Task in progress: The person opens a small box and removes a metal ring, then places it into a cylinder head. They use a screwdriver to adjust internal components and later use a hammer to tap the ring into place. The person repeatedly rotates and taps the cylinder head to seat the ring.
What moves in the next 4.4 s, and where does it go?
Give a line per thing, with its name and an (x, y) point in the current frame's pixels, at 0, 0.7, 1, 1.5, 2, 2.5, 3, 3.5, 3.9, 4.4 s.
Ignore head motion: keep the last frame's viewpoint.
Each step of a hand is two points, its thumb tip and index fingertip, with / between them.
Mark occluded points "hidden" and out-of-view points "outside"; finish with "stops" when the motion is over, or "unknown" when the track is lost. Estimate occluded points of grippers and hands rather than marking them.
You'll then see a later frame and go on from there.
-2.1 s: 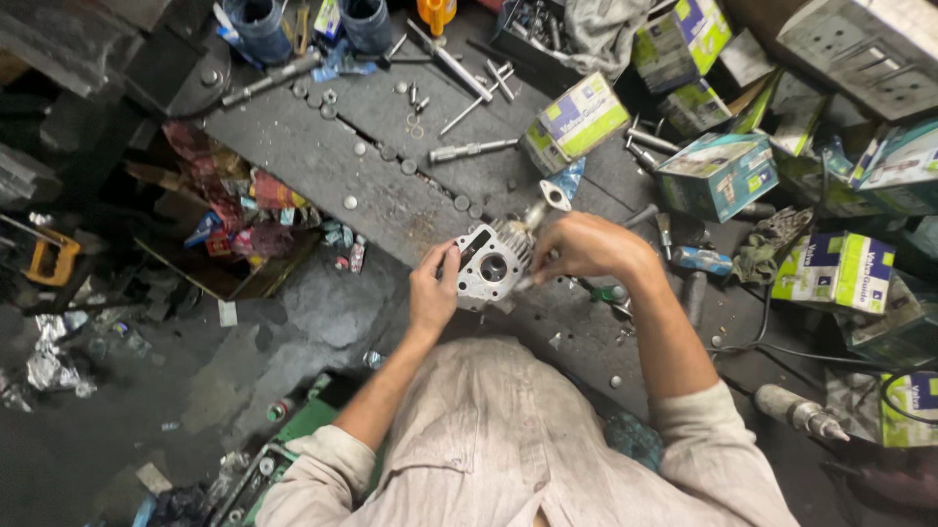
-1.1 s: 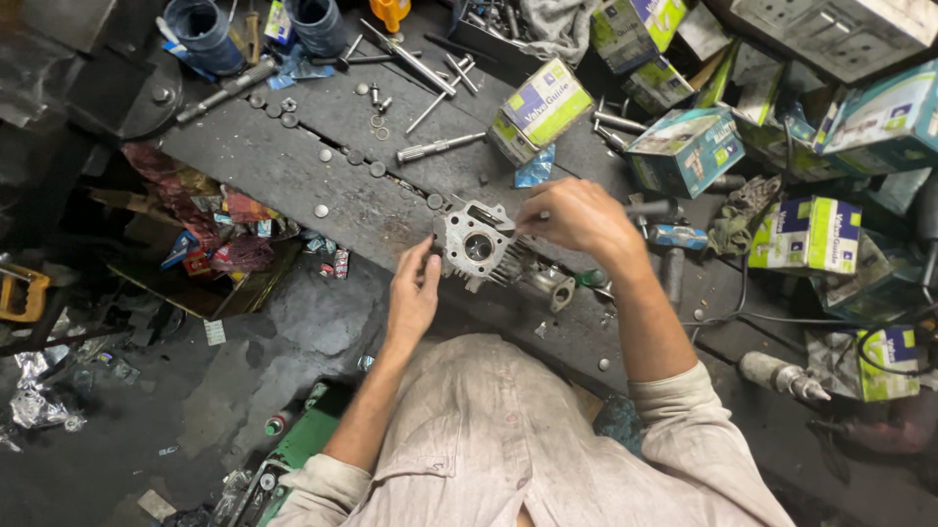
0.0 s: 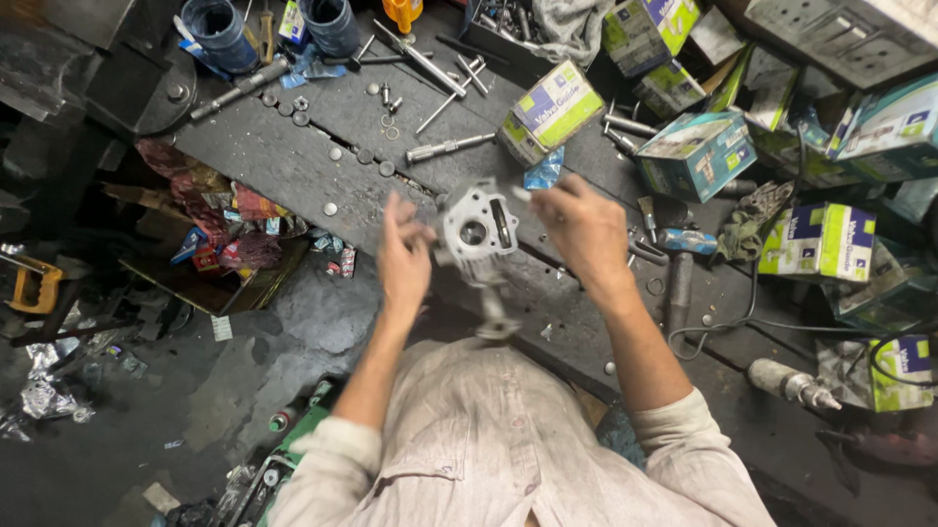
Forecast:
metal cylinder head with intake pipe: (479, 237) (468, 238) (467, 239) (466, 237) (467, 237) (449, 244) (448, 234) stops
flat steel scraper tool: (536, 201) (562, 230) (554, 206) (496, 234) (555, 196) (511, 279) (531, 282) (527, 284) (533, 281) (545, 266)
left hand: (423, 219)/(393, 181) (471, 281)/(430, 247) (474, 276)/(456, 252) (475, 274)/(455, 255) (478, 268)/(457, 246) (460, 303)/(422, 226) (442, 294)/(424, 211) stops
right hand: (536, 205)/(538, 199) (499, 258)/(500, 244) (504, 210)/(508, 197) (505, 224)/(495, 212) (520, 203)/(515, 178) (497, 275)/(497, 265) (497, 256)/(500, 253) (486, 262)/(487, 256) (485, 262)/(490, 259) (492, 259)/(499, 252)

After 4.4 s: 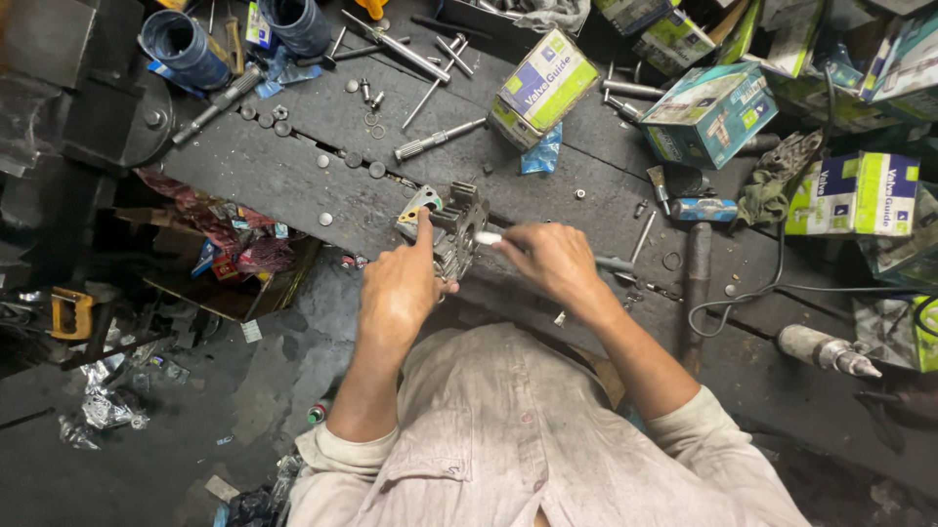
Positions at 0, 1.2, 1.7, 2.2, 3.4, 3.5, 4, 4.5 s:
flat steel scraper tool: (551, 252) (541, 248) (553, 239) (558, 248) (523, 259) (542, 258) (533, 270) (531, 263)
left hand: (452, 289)/(416, 208) (467, 271)/(412, 199) (469, 272)/(413, 201) (467, 277)/(415, 201) (454, 286)/(418, 201) stops
right hand: (495, 250)/(503, 241) (494, 230)/(502, 230) (488, 233)/(496, 231) (504, 231)/(519, 234) (482, 255)/(490, 251) (491, 240)/(503, 238) (484, 251)/(488, 244) (483, 252)/(490, 246)

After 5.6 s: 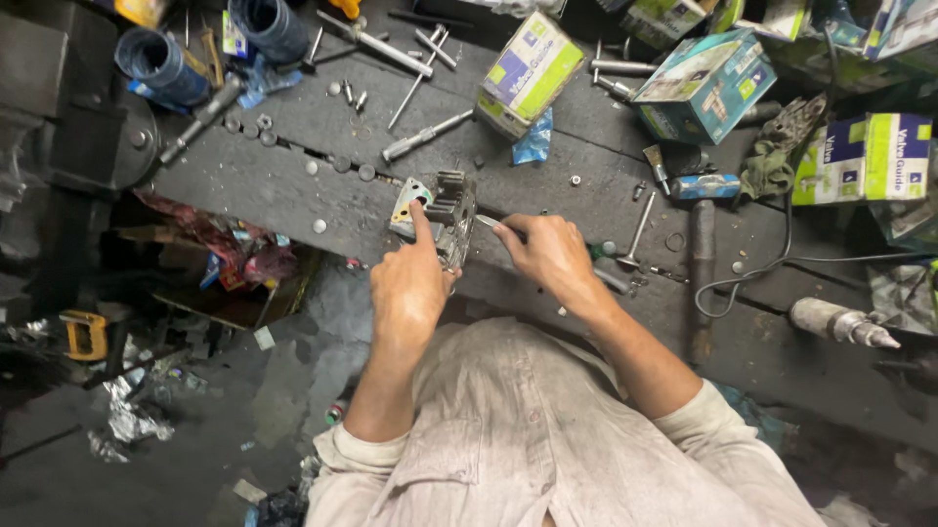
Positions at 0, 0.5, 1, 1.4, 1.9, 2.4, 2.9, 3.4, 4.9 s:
metal cylinder head with intake pipe: (440, 217) (440, 213) (439, 210) (441, 208) (440, 210) (441, 207) (442, 202) (444, 199) (453, 190)
flat steel scraper tool: (550, 255) (549, 246) (551, 243) (552, 225) (586, 180) (545, 244) (555, 222) (548, 225) (528, 188)
left hand: (454, 277)/(405, 202) (462, 271)/(407, 200) (463, 268)/(409, 196) (461, 267)/(407, 195) (464, 270)/(407, 200) (462, 267)/(406, 197) (463, 260)/(406, 192) (466, 254)/(409, 188) (453, 230)/(430, 201)
right hand: (495, 230)/(502, 229) (486, 230)/(497, 228) (481, 219)/(501, 220) (487, 215)/(503, 216) (528, 146)/(543, 151) (485, 226)/(490, 220) (491, 212)/(505, 207) (480, 212)/(489, 208) (483, 197)/(492, 208)

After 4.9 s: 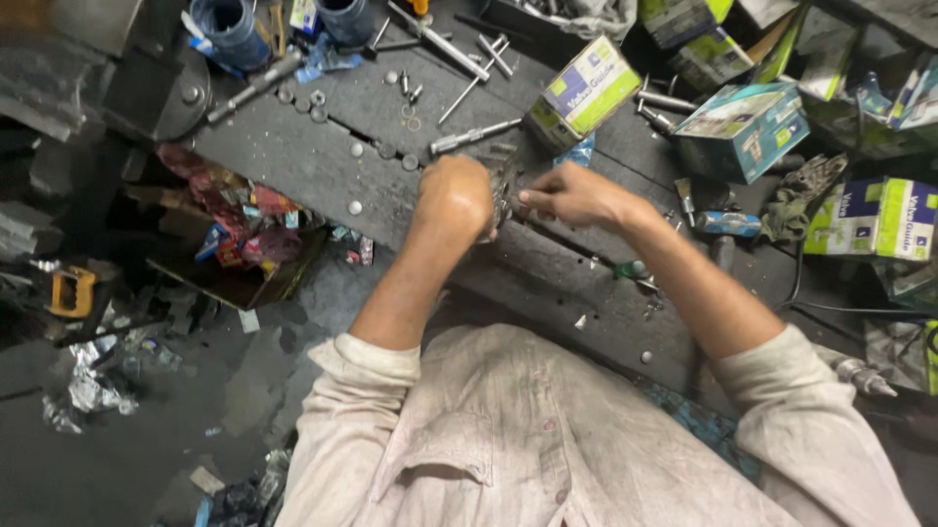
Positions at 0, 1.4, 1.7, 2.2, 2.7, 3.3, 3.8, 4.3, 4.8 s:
metal cylinder head with intake pipe: (491, 193) (473, 212) (472, 209) (469, 212) (466, 207) (458, 210) (466, 200) (525, 205) (500, 212)
flat steel scraper tool: (564, 202) (537, 256) (551, 251) (557, 247) (561, 240) (571, 295) (615, 271) (636, 281) (538, 258)
left hand: (485, 232)/(466, 201) (463, 268)/(447, 180) (456, 269)/(449, 180) (451, 271)/(453, 178) (446, 261)/(448, 169) (409, 228)/(399, 186) (468, 139)/(422, 102) (537, 249)/(566, 172) (519, 218)/(505, 178)
right hand: (520, 204)/(525, 216) (501, 244)/(503, 243) (505, 236)/(508, 228) (497, 239)/(502, 245) (502, 217)/(508, 207) (551, 287)/(547, 283) (593, 257)/(582, 253) (628, 274)/(617, 277) (526, 253)/(526, 249)

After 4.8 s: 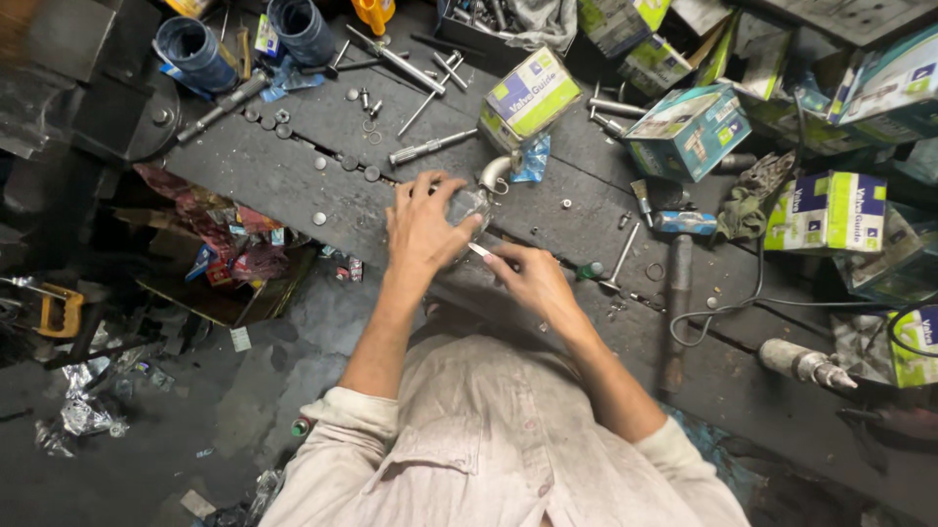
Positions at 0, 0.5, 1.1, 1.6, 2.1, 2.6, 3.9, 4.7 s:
metal cylinder head with intake pipe: (460, 220) (453, 227) (452, 245) stops
flat steel scraper tool: (501, 263) (506, 277) (540, 289) (545, 282) stops
left hand: (479, 224)/(464, 187) (467, 230)/(455, 195) (464, 233)/(447, 207) stops
right hand: (488, 259)/(490, 255) (496, 274)/(499, 276) (491, 270)/(499, 266) (494, 265)/(500, 259) (488, 278)/(495, 272) (493, 268)/(504, 268) (488, 277)/(499, 272) (487, 274)/(497, 270)

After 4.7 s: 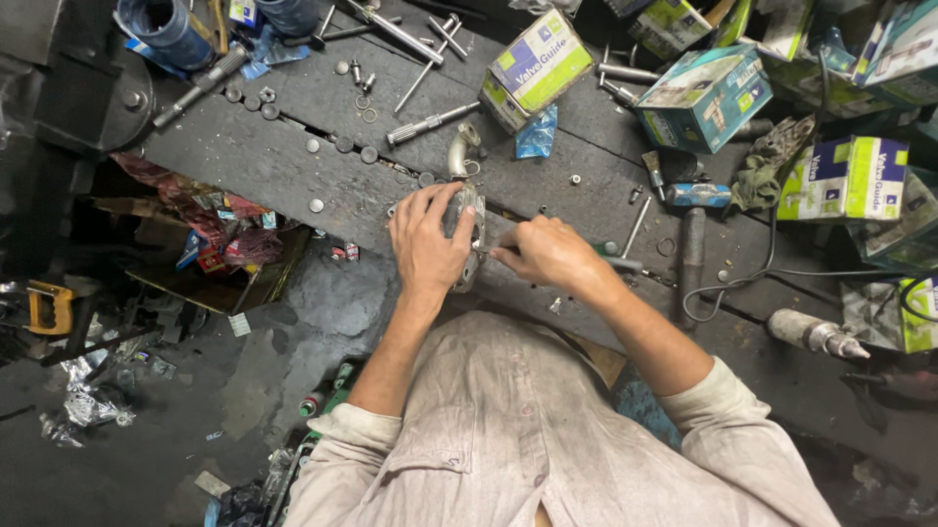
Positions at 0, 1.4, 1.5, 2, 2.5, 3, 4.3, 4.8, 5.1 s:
flat steel scraper tool: (560, 258) (561, 248) (560, 243) (549, 270) (544, 269) (547, 265) (554, 241) (559, 233) (564, 240)

